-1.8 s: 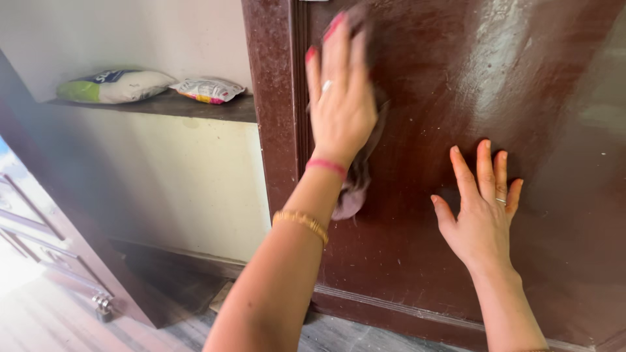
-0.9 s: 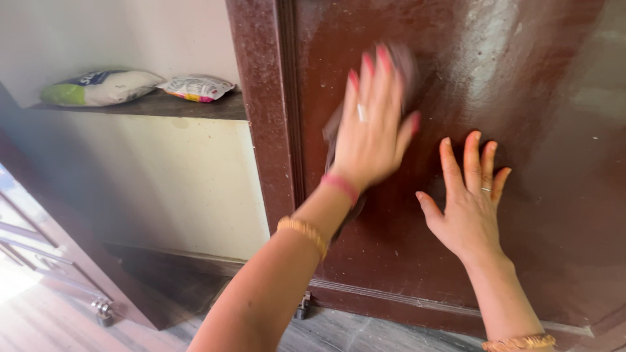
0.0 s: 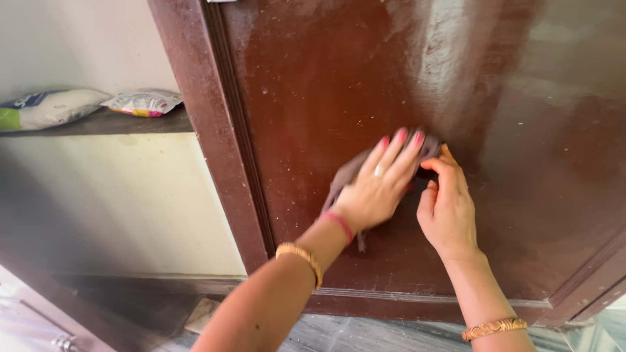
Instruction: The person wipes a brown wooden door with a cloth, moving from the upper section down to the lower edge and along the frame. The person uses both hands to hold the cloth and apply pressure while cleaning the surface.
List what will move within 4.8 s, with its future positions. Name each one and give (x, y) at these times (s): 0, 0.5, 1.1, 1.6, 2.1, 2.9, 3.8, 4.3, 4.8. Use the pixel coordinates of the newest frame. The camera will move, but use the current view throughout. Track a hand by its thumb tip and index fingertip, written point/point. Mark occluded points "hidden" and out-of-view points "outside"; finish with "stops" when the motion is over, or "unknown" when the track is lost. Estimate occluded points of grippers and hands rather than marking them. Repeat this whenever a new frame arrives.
mauve-brown cleaning cloth: (377, 176) (334, 116) (343, 216) (283, 136) (246, 238) (177, 70) (206, 127) (253, 236) (209, 76)
left hand: (409, 186)/(418, 147) (350, 62)/(381, 15) (359, 205)/(396, 188) (283, 84)/(249, 44) (268, 227)/(268, 191) (145, 34)/outside (180, 96)/(164, 63) (231, 218)/(231, 202) (186, 133)/(162, 100)
right hand: (433, 183)/(429, 156) (442, 185)/(442, 147) (435, 196)/(445, 148) (427, 195)/(438, 153) (375, 206)/(381, 172) (191, 24)/(150, 7) (207, 87)/(178, 67) (251, 210)/(236, 201) (209, 24)/(176, 8)

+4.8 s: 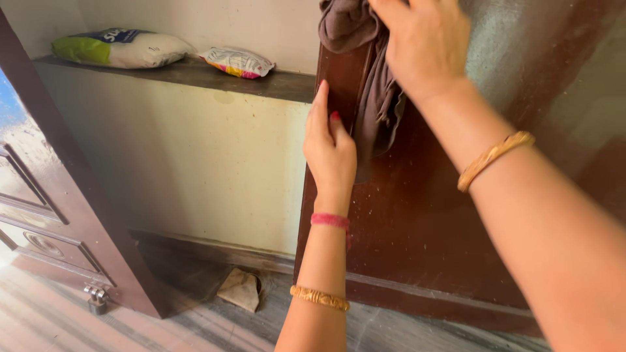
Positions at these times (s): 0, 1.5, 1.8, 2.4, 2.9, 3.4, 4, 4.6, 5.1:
mauve-brown cleaning cloth: (377, 64) (376, 232) (446, 85) (389, 232) (504, 78) (393, 214) (379, 118) (458, 211) outside
left hand: (333, 114)/(323, 79) (341, 118)/(338, 101) (353, 106)/(336, 87) (360, 118)/(340, 91) (352, 125)/(340, 97) (348, 130)/(344, 99) (336, 137)/(335, 109) (424, 192)/(425, 158) (436, 192)/(415, 161)
right hand: (398, 13)/outside (376, 219)/(362, 210) (490, 42)/(473, 21) (368, 218)/(356, 205) (493, 48)/(534, 4) (380, 220)/(364, 205) (376, 136)/(391, 106) (482, 203)/(486, 193) outside

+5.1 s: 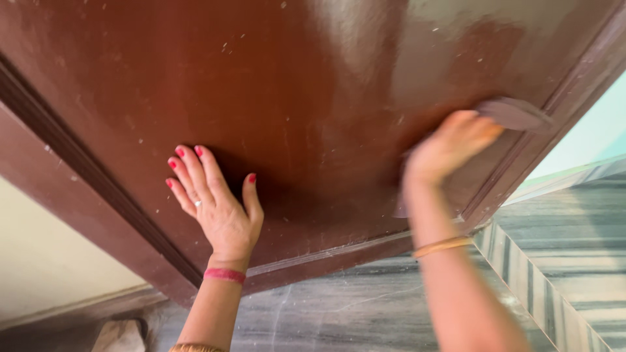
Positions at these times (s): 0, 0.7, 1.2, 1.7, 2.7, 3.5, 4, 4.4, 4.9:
mauve-brown cleaning cloth: (469, 132) (395, 77) (217, 112) (260, 194) outside (196, 158) (87, 35) (126, 87) (129, 131)
left hand: (250, 175)/(199, 149) (234, 180)/(179, 140) (206, 187)/(178, 138) (265, 181)/(237, 162) (21, 131)/outside (84, 169)/(3, 76) (94, 174)/(8, 94) (96, 176)/(11, 101) (92, 176)/(6, 104)
right hand: (465, 113)/(497, 121) (422, 46)/outside (225, 126)/(213, 90) (291, 127)/(286, 111) outside (127, 151)/(100, 137) (54, 5)/outside (84, 56)/(77, 30) (94, 113)/(64, 82)

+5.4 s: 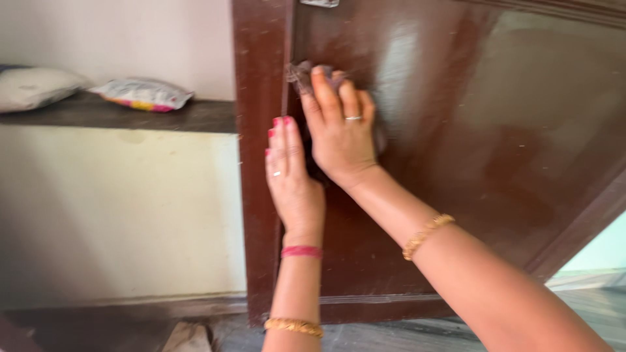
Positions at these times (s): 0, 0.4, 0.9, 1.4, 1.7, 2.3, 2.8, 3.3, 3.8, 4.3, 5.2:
mauve-brown cleaning cloth: (328, 103) (488, 95) (457, 83) (422, 89) (550, 89) (400, 115) (578, 213) (494, 148) (572, 161) (513, 249) (501, 272)
left hand: (297, 172)/(289, 119) (291, 172)/(292, 119) (302, 166)/(298, 118) (299, 169)/(294, 117) (309, 170)/(300, 117) (344, 164)/(307, 123) (384, 179)/(362, 137) (404, 199)/(389, 150) (404, 201)/(386, 155) (411, 200)/(396, 156) (394, 242)/(347, 208)
right hand: (314, 106)/(313, 77) (528, 75)/(525, 38) (494, 67)/(534, 39) (442, 63)/(438, 38) (563, 83)/(611, 59) (412, 100)/(403, 75) (590, 206)/(625, 194) (476, 168)/(496, 149) (576, 160)/(602, 136) (516, 250)/(539, 249) (503, 271)/(522, 256)

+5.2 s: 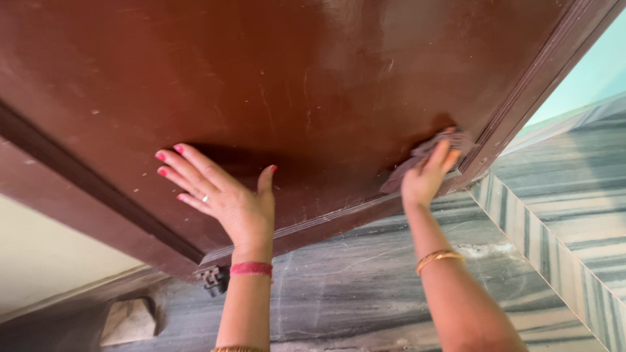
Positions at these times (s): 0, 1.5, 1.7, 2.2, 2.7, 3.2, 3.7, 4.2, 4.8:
mauve-brown cleaning cloth: (425, 158) (262, 233) (244, 238) (141, 244) outside outside outside outside (115, 266)
left hand: (276, 169)/(178, 147) (256, 246)/(222, 204) (228, 236)/(213, 221) (83, 218)/(79, 215) (53, 228)/(24, 239) outside outside outside (91, 262)/(71, 236)
right hand: (427, 157)/(444, 135) (277, 215)/(255, 206) (266, 226)/(255, 201) (119, 244)/(139, 190) outside outside outside (5, 184)/outside (127, 237)/(105, 220)

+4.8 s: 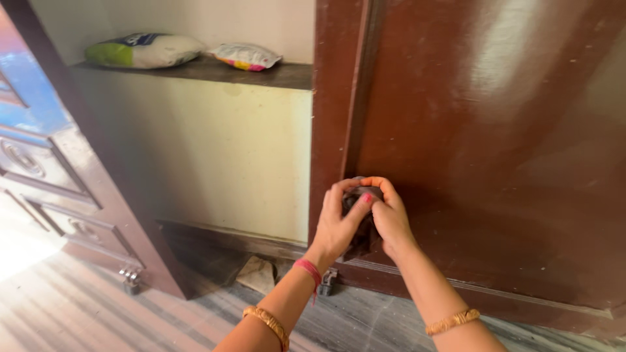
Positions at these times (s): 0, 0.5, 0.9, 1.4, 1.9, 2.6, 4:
mauve-brown cleaning cloth: (360, 210) (352, 130) (350, 122) (344, 180) (359, 97) (354, 138) (349, 176)
left hand: (367, 201)/(356, 183) (370, 139)/(337, 116) (369, 136)/(348, 103) (352, 197)/(356, 170) (367, 114)/(366, 79) (357, 153)/(360, 127) (358, 178)/(346, 160)
right hand: (367, 199)/(360, 184) (428, 194)/(446, 162) (423, 199)/(437, 167) (414, 203)/(432, 167) (403, 207)/(426, 167) (399, 210)/(422, 169) (386, 211)/(419, 168)

